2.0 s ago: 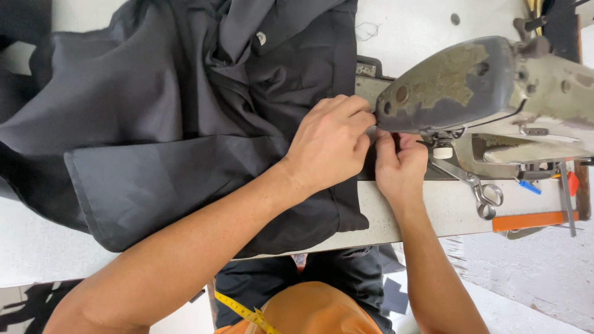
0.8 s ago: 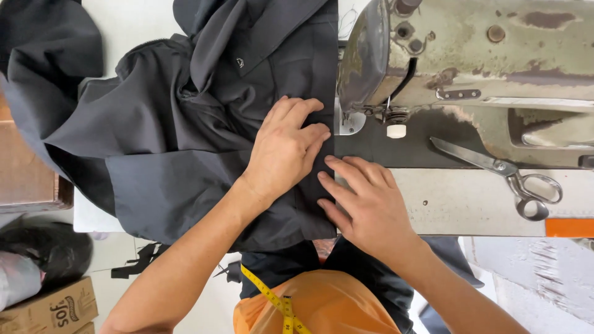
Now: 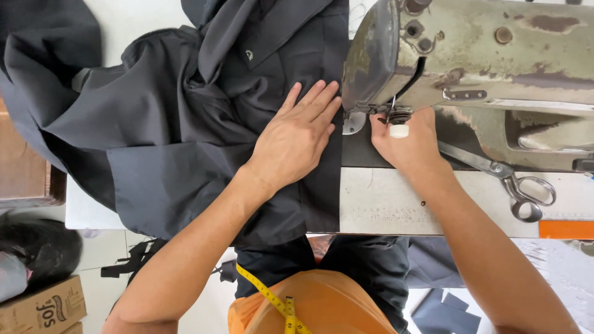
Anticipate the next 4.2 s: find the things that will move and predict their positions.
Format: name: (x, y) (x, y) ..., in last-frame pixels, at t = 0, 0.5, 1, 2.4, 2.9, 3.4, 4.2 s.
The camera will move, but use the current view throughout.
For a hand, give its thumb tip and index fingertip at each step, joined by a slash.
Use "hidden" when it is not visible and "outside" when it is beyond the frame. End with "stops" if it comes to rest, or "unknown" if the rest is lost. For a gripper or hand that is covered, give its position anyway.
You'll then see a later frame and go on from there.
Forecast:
dark gray trousers: (202, 116) (207, 109) (204, 109) (193, 113) (192, 107) (169, 120) (138, 154)
large metal scissors: (498, 170) (498, 170) (498, 170) (498, 170) (498, 170) (498, 170) (366, 170)
left hand: (333, 126)/(339, 99) (339, 118)/(343, 90) (350, 137)/(341, 90) (346, 143)/(337, 94) (327, 55)/(301, 34) (281, 52)/(275, 52) (228, 79)/(227, 83)
right hand: (381, 115)/(384, 124) (383, 116)/(387, 127) (378, 116)/(390, 119) (585, 180)/(590, 173) unknown

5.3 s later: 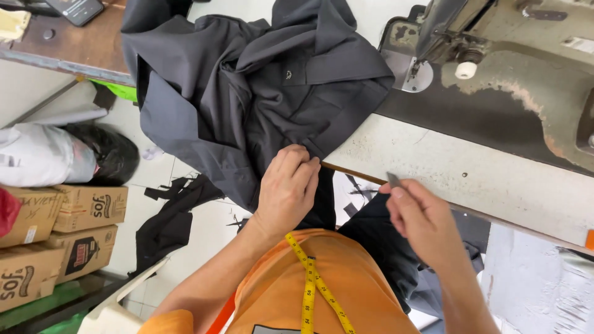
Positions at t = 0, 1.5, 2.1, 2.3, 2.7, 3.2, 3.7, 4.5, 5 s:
dark gray trousers: (246, 93) (245, 97) (291, 42) (284, 47) (282, 45) (292, 61) stops
large metal scissors: (413, 204) (329, 212) (339, 184) (343, 186) (344, 188) (348, 193) (349, 192) (341, 186) (328, 185)
left hand: (318, 165)/(317, 159) (253, 113)/(222, 81) (320, 95)/(312, 86) (310, 143)/(307, 131) (299, 151)/(304, 141) (316, 154)/(312, 143) (316, 148)/(312, 149) (313, 150)/(310, 151) (302, 146)/(300, 150)
right hand: (397, 191)/(380, 199) (314, 180)/(322, 196) (343, 132)/(347, 162) (350, 131)/(352, 166) (350, 129)/(354, 167) (362, 133)/(355, 172) (362, 128)/(352, 164) (322, 171)/(336, 178) (308, 178)/(315, 193)

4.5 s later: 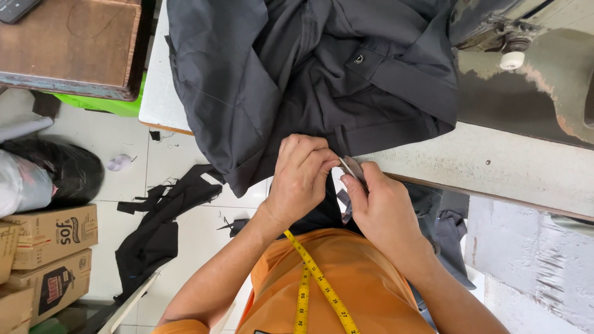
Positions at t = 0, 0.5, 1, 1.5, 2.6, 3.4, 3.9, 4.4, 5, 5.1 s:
dark gray trousers: (302, 60) (302, 61) (304, 60) (312, 56) (309, 66) (309, 66) (288, 29) outside outside outside
large metal scissors: (367, 190) (353, 192) (400, 202) (404, 186) (446, 208) (535, 157) (548, 168) (555, 169) (568, 166) (568, 166)
left hand: (339, 159)/(334, 160) (328, 156)/(325, 160) (344, 163)/(349, 152) (366, 151)/(368, 151) (356, 227)/(338, 224) (319, 196)/(324, 206) (326, 124)/(346, 96) (426, 29)/outside (227, 67)/(234, 54) (199, 72)/(217, 65)
right hand: (345, 178)/(359, 182) (331, 187)/(341, 202) (411, 148)/(391, 157) (417, 131)/(396, 144) (432, 177)/(428, 172) (523, 137)/(523, 123) (527, 139)/(536, 121) (546, 141)/(555, 117) outside/(354, 7) outside/(349, 21)

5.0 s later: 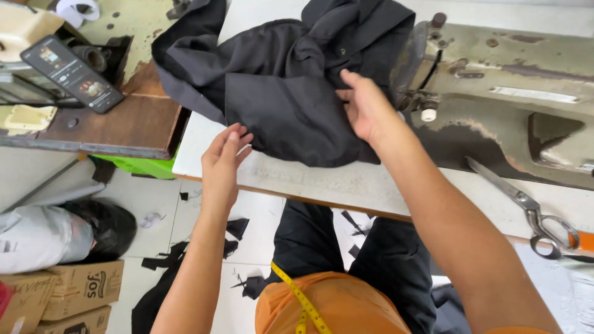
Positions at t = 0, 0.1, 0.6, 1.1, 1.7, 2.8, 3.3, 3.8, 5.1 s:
dark gray trousers: (297, 82) (294, 85) (307, 107) (301, 112) (291, 130) (287, 119) (294, 128) stops
left hand: (234, 132)/(241, 124) (217, 137)/(231, 133) (203, 75)/(226, 89) (174, 76)/(156, 70) (351, 126)/(349, 126) (366, 102)/(352, 82) (380, 144)/(373, 109) (367, 132)/(370, 126) (384, 133)/(387, 136)
right hand: (336, 71)/(327, 90) (337, 82)/(323, 99) (364, 169)/(364, 171) (348, 202)/(354, 176) (351, 257)/(349, 249) (341, 206)/(333, 196) (361, 190)/(376, 156) (361, 189)/(376, 157) (392, 137)/(392, 130)

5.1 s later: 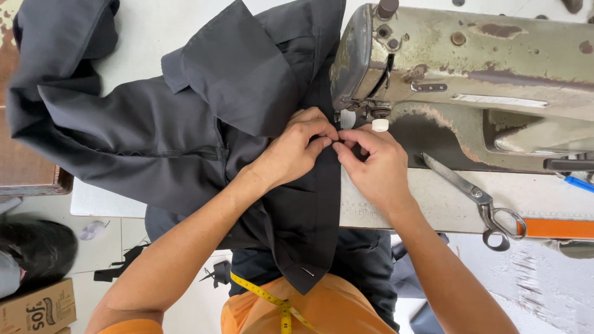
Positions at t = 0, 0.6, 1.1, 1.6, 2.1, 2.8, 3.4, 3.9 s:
dark gray trousers: (213, 141) (215, 141) (214, 139) (234, 136) (253, 110) (247, 133) (215, 147) (220, 146)
left hand: (330, 139)/(333, 142) (333, 139)/(330, 139) (325, 131)/(324, 124) (324, 140)/(326, 139) (333, 136)/(337, 135) (335, 142)/(333, 144) (315, 141)/(320, 137) (327, 142)/(327, 140)
right hand: (339, 143)/(339, 136) (342, 140)/(339, 142) (344, 140)/(341, 139) (340, 140)/(337, 132) (340, 133)/(348, 132) (338, 142)/(342, 133) (344, 144)/(338, 142) (337, 163)/(337, 142)

